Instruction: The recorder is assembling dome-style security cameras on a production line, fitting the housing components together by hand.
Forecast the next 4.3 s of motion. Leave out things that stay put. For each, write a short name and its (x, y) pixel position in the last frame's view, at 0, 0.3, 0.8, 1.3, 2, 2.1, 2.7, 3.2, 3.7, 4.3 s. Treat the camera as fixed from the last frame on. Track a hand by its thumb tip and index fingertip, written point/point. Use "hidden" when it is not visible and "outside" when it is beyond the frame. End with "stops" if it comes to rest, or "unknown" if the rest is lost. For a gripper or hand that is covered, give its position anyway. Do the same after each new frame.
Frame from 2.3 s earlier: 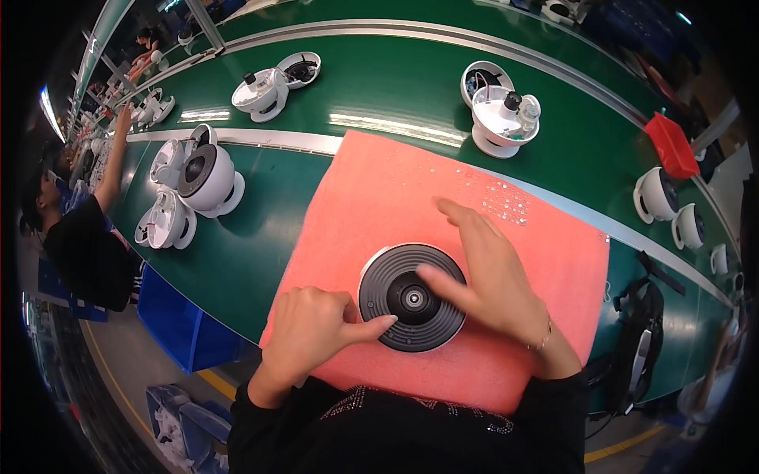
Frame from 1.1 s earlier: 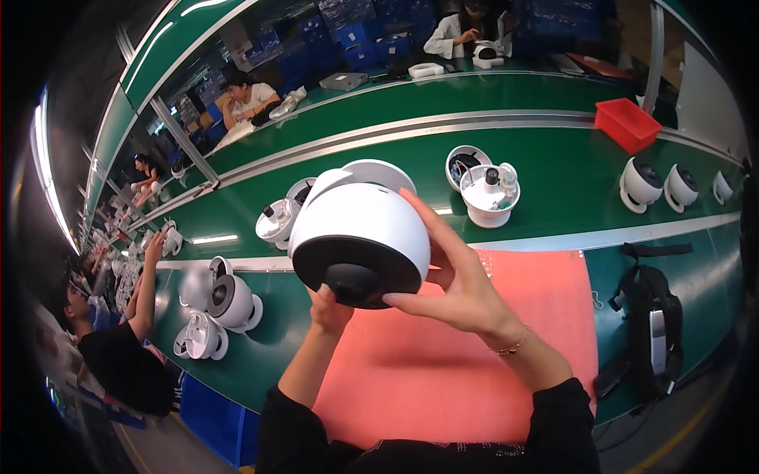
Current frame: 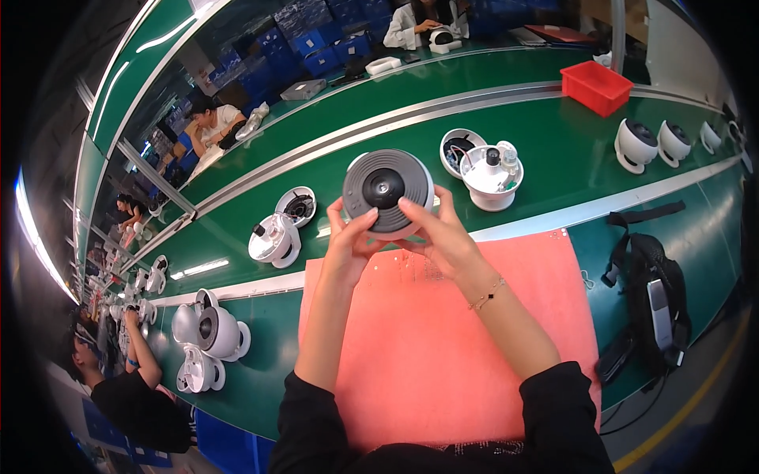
white dome camera with black face: (388, 194) (400, 195) (374, 220) (412, 188) (410, 204) stops
white camera base with lens and motor: (492, 175) (492, 175) (492, 175) (529, 162) (366, 294) (369, 315) (323, 342) stops
white dome cover with black face: (460, 149) (460, 149) (460, 149) (494, 141) (319, 377) (314, 395) (257, 402) (272, 384) (270, 376) (267, 361)
left hand: (373, 211)/(352, 195) (365, 194)/(389, 197) (327, 218)/(359, 193) (393, 184)/(383, 183) (281, 354)/(330, 325) (297, 384)/(337, 352) (299, 409)/(339, 372) (367, 404)/(345, 377) (375, 410)/(349, 376) (374, 393)/(354, 368)
right hand: (405, 201)/(423, 190) (441, 184)/(422, 191) (473, 187)/(466, 206) (533, 175)/(546, 173) (411, 269)/(393, 269) (409, 290)/(396, 284) (360, 447)/(316, 428) (408, 381)/(392, 349) (387, 371)/(383, 330) (395, 344)/(378, 304)

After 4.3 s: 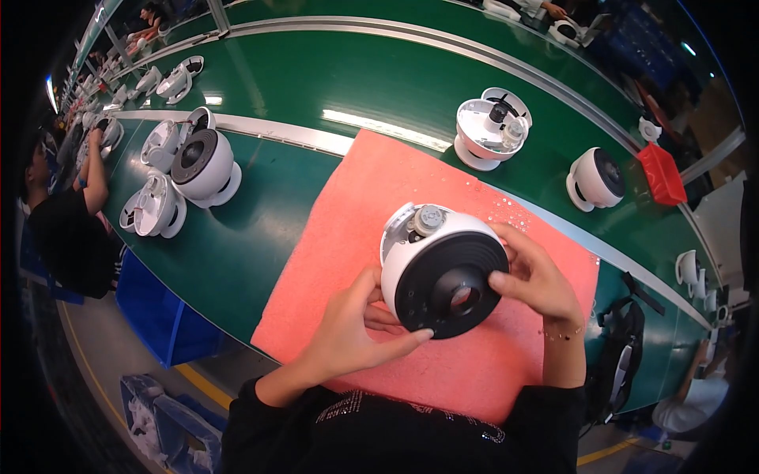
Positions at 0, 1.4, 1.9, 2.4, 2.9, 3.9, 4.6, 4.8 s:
white dome cover with black face: (446, 278) (430, 236) (395, 233) (342, 224) (334, 230) (399, 252) (445, 323) (449, 322)
white camera base with lens and motor: (490, 132) (490, 132) (490, 132) (561, 173) (538, 252) (544, 258) stops
white dome cover with black face: (509, 108) (509, 108) (509, 108) (562, 139) (484, 201) (489, 209) stops
left hand: (427, 331)/(405, 290) (391, 298)/(381, 267) (382, 276)/(386, 257) (351, 251)/(376, 257) (357, 256)/(379, 256) (402, 297)/(396, 262) (393, 348)/(414, 292) (395, 350)/(419, 290)
right hand: (486, 285)/(473, 229) (475, 237)/(457, 204) (538, 182)/(524, 174) (573, 198)/(570, 189) (571, 259)/(556, 228) (440, 313)/(488, 214) (462, 368)/(468, 307) (465, 357)/(472, 309)

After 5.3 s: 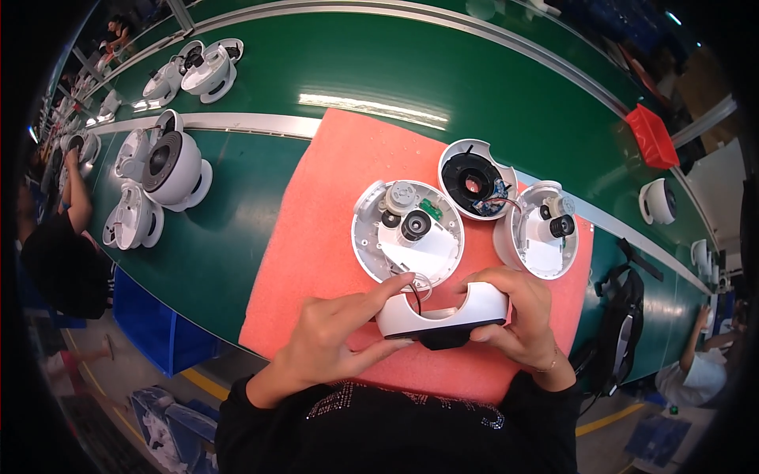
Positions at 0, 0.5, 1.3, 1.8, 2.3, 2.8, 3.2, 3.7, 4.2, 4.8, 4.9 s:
white camera base with lens and motor: (408, 235) (408, 235) (408, 235) (408, 235) (408, 235) (408, 235) (408, 235) (408, 235) (423, 235) (397, 257) (397, 257)
white dome cover with black face: (442, 318) (449, 312) (425, 287) (420, 294) (421, 279) (410, 284) (390, 289) (400, 265) (354, 223) (397, 312) (407, 324)
left hand: (402, 338)/(410, 272) (417, 343)/(413, 272) (390, 323)/(369, 250) (383, 325)/(369, 262) (384, 313)/(366, 257) (380, 313)/(355, 234) (357, 316)/(340, 240) (369, 299)/(332, 225) (306, 241)/(328, 230) (357, 343)/(350, 271) (369, 352)/(360, 282)
right hand: (464, 344)/(471, 287) (477, 325)/(484, 266) (462, 325)/(471, 259) (451, 338)/(473, 268) (442, 331)/(473, 243) (427, 348)/(459, 270) (420, 344)/(440, 285) (444, 297)/(451, 245) (443, 257)/(465, 206) (456, 380)/(484, 261) (438, 364)/(462, 265)

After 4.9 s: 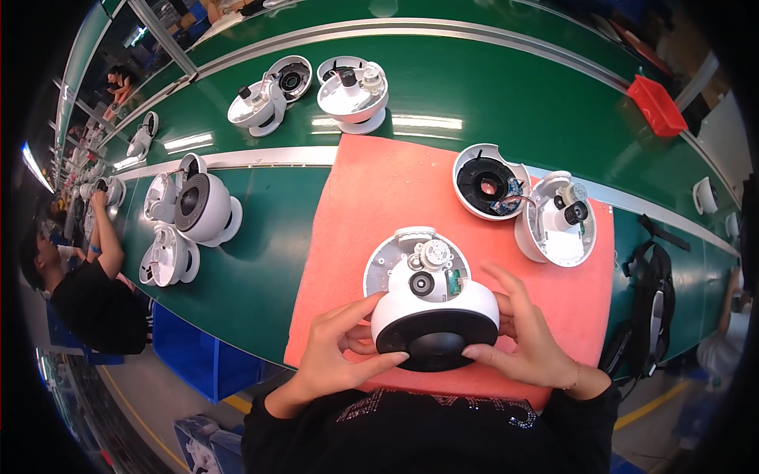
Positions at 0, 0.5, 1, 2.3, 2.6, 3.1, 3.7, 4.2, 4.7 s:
white camera base with lens and motor: (416, 267) (418, 240) (422, 268) (421, 277) (437, 246) (430, 183) (459, 160) (389, 198) (269, 189)
white dome cover with black face: (435, 326) (420, 294) (422, 282) (420, 288) (439, 298) (432, 242) (472, 226) (363, 216) (247, 178)
left hand: (402, 356)/(389, 292) (378, 301)/(356, 287) (382, 291)/(348, 277) (384, 293)/(378, 266) (405, 322)/(391, 211) (393, 261)/(364, 156) (407, 258)/(361, 137) (327, 221)/(332, 182) (223, 193)/(241, 192)
right hand: (467, 360)/(480, 265) (446, 277)/(462, 277) (454, 250)/(479, 265) (432, 281)/(437, 246) (417, 308)/(459, 207) (427, 204)/(445, 132) (460, 221)/(473, 142) (426, 212)/(441, 160) (588, 218)/(593, 199)

